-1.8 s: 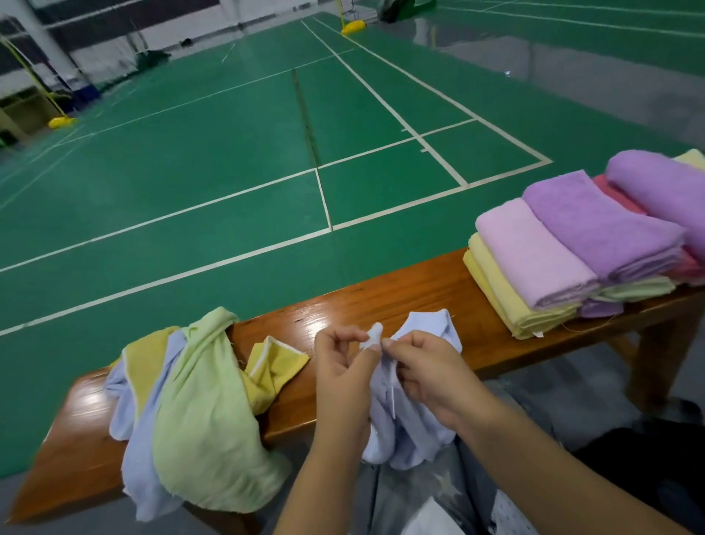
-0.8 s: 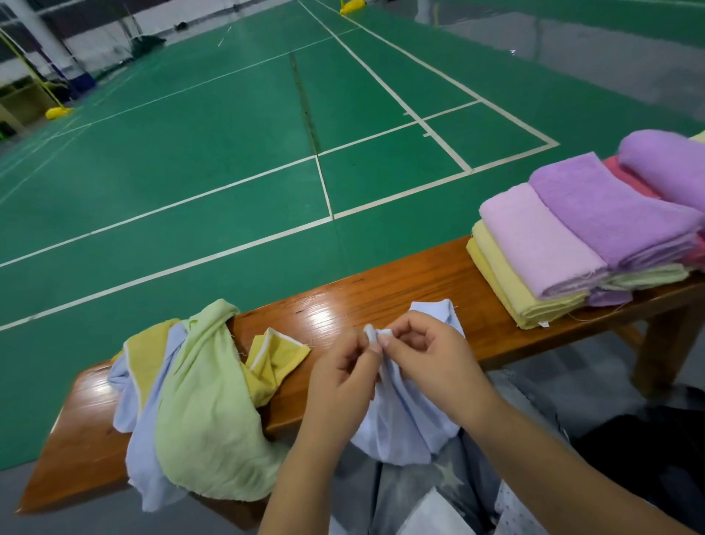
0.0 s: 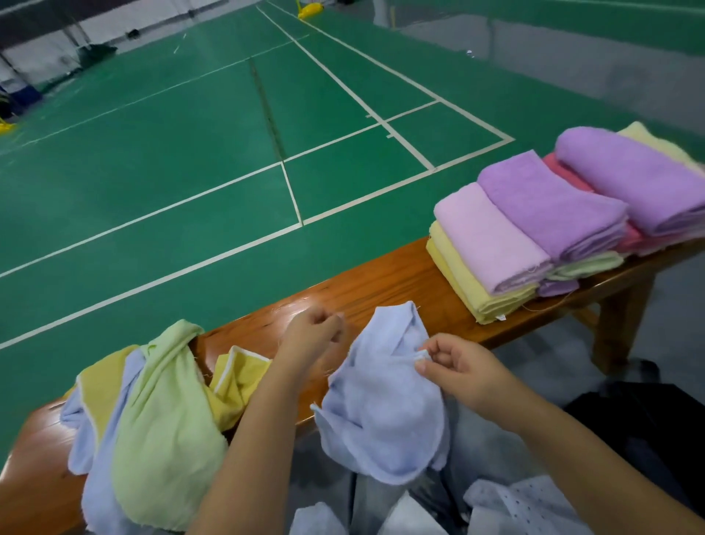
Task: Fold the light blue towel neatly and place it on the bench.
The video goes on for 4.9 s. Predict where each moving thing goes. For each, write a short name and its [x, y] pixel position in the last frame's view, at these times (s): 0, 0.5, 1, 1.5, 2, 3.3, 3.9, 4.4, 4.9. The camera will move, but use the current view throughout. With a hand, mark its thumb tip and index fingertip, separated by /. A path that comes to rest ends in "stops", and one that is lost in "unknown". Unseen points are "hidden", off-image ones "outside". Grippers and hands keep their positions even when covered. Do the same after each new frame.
light blue towel: [383, 397] [400, 366] [382, 359] [380, 362] [389, 321] [368, 293] [379, 281] [354, 253] [290, 196]
left hand: [341, 319]/[347, 327] [315, 290]/[314, 299] [333, 371]/[326, 388] [302, 355]/[294, 362] [214, 311]/[202, 306] [170, 292]/[166, 290] [198, 288]/[204, 285] [133, 210]/[113, 224] [15, 170]/outside
right hand: [411, 363]/[416, 366] [478, 279]/[471, 282] [450, 284]/[446, 288] [448, 304]/[444, 308] [475, 198]/[470, 199] [455, 135]/[452, 140] [477, 107]/[471, 112] [463, 80]/[458, 91] outside

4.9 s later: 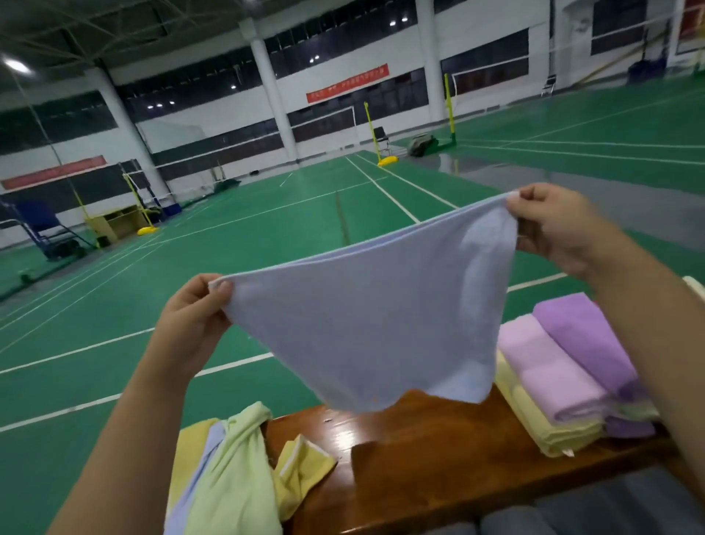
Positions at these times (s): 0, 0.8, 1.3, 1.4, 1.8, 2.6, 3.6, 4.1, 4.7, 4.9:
light blue towel: [386, 314] [445, 494] [437, 499] [434, 495] [436, 478] [402, 372] [411, 357] [428, 441] [436, 476] [428, 459]
left hand: [234, 284]/[229, 289] [397, 394]/[400, 398] [401, 394]/[411, 395] [399, 392]/[410, 390] [388, 395]/[393, 382] [342, 337]/[325, 336] [337, 286]/[336, 287] [396, 523]/[404, 517] [387, 475]/[390, 474] [376, 423]/[375, 434]
right hand: [503, 203]/[502, 206] [411, 374]/[415, 380] [408, 390]/[407, 388] [406, 394]/[402, 384] [410, 384]/[409, 371] [440, 280]/[442, 274] [445, 256]/[446, 255] [499, 499]/[500, 491] [487, 444]/[483, 442] [455, 395]/[454, 393]

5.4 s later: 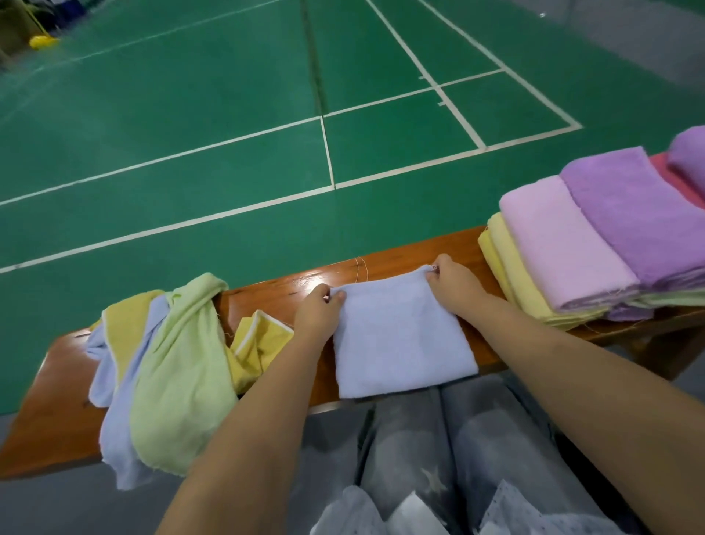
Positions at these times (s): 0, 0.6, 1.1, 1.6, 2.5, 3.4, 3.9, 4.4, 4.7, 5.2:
light blue towel: [399, 334] [394, 332] [400, 355] [391, 351] [392, 340] [372, 368] [384, 381] [462, 373] [544, 289] [581, 213]
left hand: [339, 290]/[334, 304] [357, 404]/[365, 349] [345, 393]/[355, 384] [330, 345]/[331, 346] [332, 321]/[329, 332] [352, 385]/[354, 410] [397, 390]/[380, 378] [484, 398]/[448, 355] [572, 315]/[535, 278] [599, 246]/[557, 237]
right hand: [430, 266]/[435, 269] [444, 403]/[415, 347] [453, 383]/[453, 375] [440, 356]/[447, 330] [436, 329]/[452, 302] [413, 369]/[419, 364] [429, 375]/[429, 395] [474, 359]/[466, 348] [563, 272]/[559, 263] [634, 218]/[660, 194]

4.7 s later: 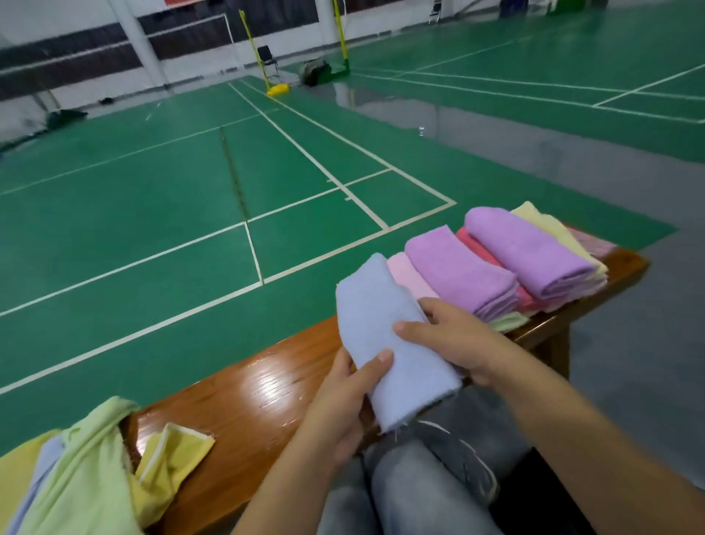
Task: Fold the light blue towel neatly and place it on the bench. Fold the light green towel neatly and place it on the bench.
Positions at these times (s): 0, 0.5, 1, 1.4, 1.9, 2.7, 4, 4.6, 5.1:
light blue towel: [391, 340] [419, 276] [407, 271] stops
light green towel: [83, 480] [83, 480] [83, 480] [83, 480] outside outside [272, 443] [288, 434] [278, 448]
left hand: [394, 355]/[381, 332] [427, 299]/[406, 296] [366, 323]/[371, 320] [190, 462]/[189, 456] outside [161, 422]/[139, 440] [281, 519]/[284, 527] [249, 455]/[251, 459] [170, 386]/[179, 390]
right hand: [391, 324]/[393, 317] [443, 275]/[459, 255] [378, 279]/[382, 267] [279, 424]/[276, 420] [231, 471]/[227, 471] [166, 513]/[158, 456] [320, 360]/[332, 336] [361, 417]/[353, 408] [363, 285]/[356, 303]

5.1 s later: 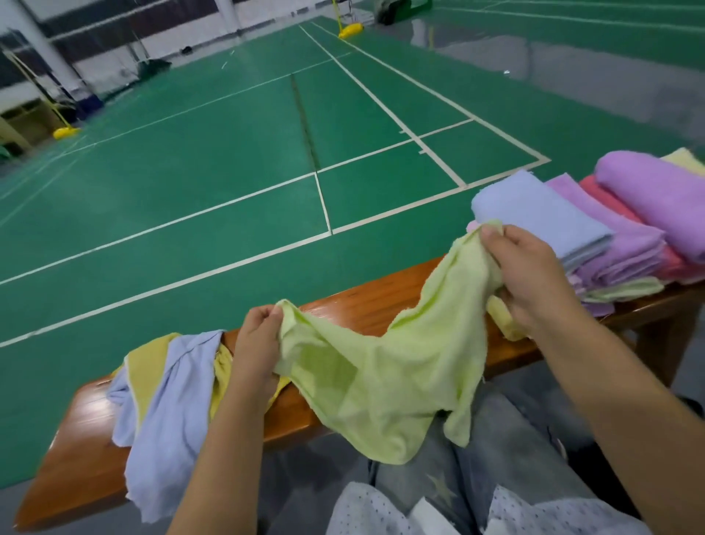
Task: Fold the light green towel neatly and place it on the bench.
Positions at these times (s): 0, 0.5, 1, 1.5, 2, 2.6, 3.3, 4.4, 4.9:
light green towel: [402, 370] [421, 333] [414, 381] [406, 354] [413, 366] [418, 390] [381, 229] [393, 347] [386, 336]
left hand: [278, 308]/[286, 312] [243, 245]/[246, 258] [391, 348]/[402, 352] [408, 347]/[414, 353] [414, 370]/[419, 380] [396, 336]/[394, 329] [168, 175]/[161, 175] [284, 411]/[265, 419] [255, 350]/[258, 344]
right hand: [480, 228]/[470, 247] [548, 133]/[548, 138] [425, 347]/[430, 363] [420, 358]/[424, 366] [423, 385]/[429, 385] [470, 403]/[469, 399] [497, 87]/[488, 79] [526, 361]/[517, 354] [529, 304]/[513, 296]

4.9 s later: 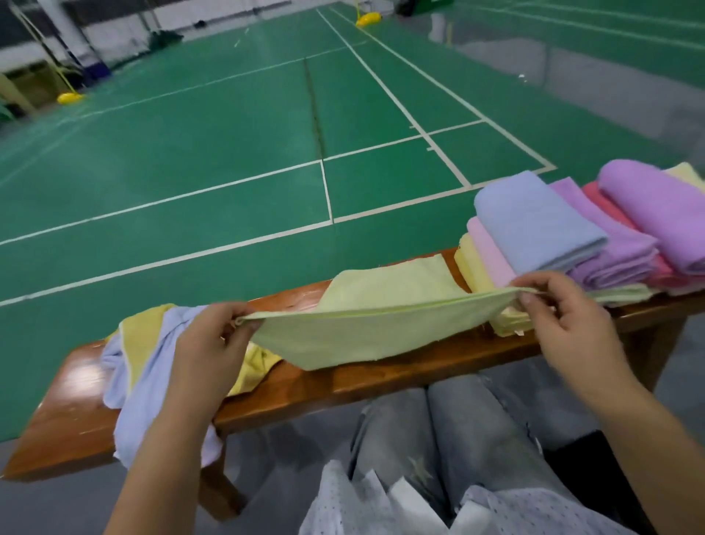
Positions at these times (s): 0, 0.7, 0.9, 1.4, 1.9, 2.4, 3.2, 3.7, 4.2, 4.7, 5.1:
light green towel: [380, 314] [357, 232] [357, 234] [408, 336] [419, 349] [420, 355] [412, 323] [398, 282] [408, 306] [402, 335] [384, 212]
left hand: [251, 321]/[254, 315] [85, 129]/[135, 164] [92, 145]/[143, 166] [367, 257]/[379, 272] [408, 277]/[396, 283] [392, 302]/[423, 285] [342, 292]/[339, 284] [294, 212]/[311, 220] [310, 232]/[285, 224] [305, 253]/[310, 241] [283, 180]/[274, 159]
right hand: [521, 296]/[506, 287] [539, 71]/[524, 52] [538, 83]/[527, 62] [422, 240]/[420, 234] [415, 262]/[411, 252] [394, 287]/[388, 262] [438, 219]/[435, 199] [448, 160]/[445, 136] [456, 174]/[447, 148] [456, 215]/[436, 186] [445, 122]/[433, 86]

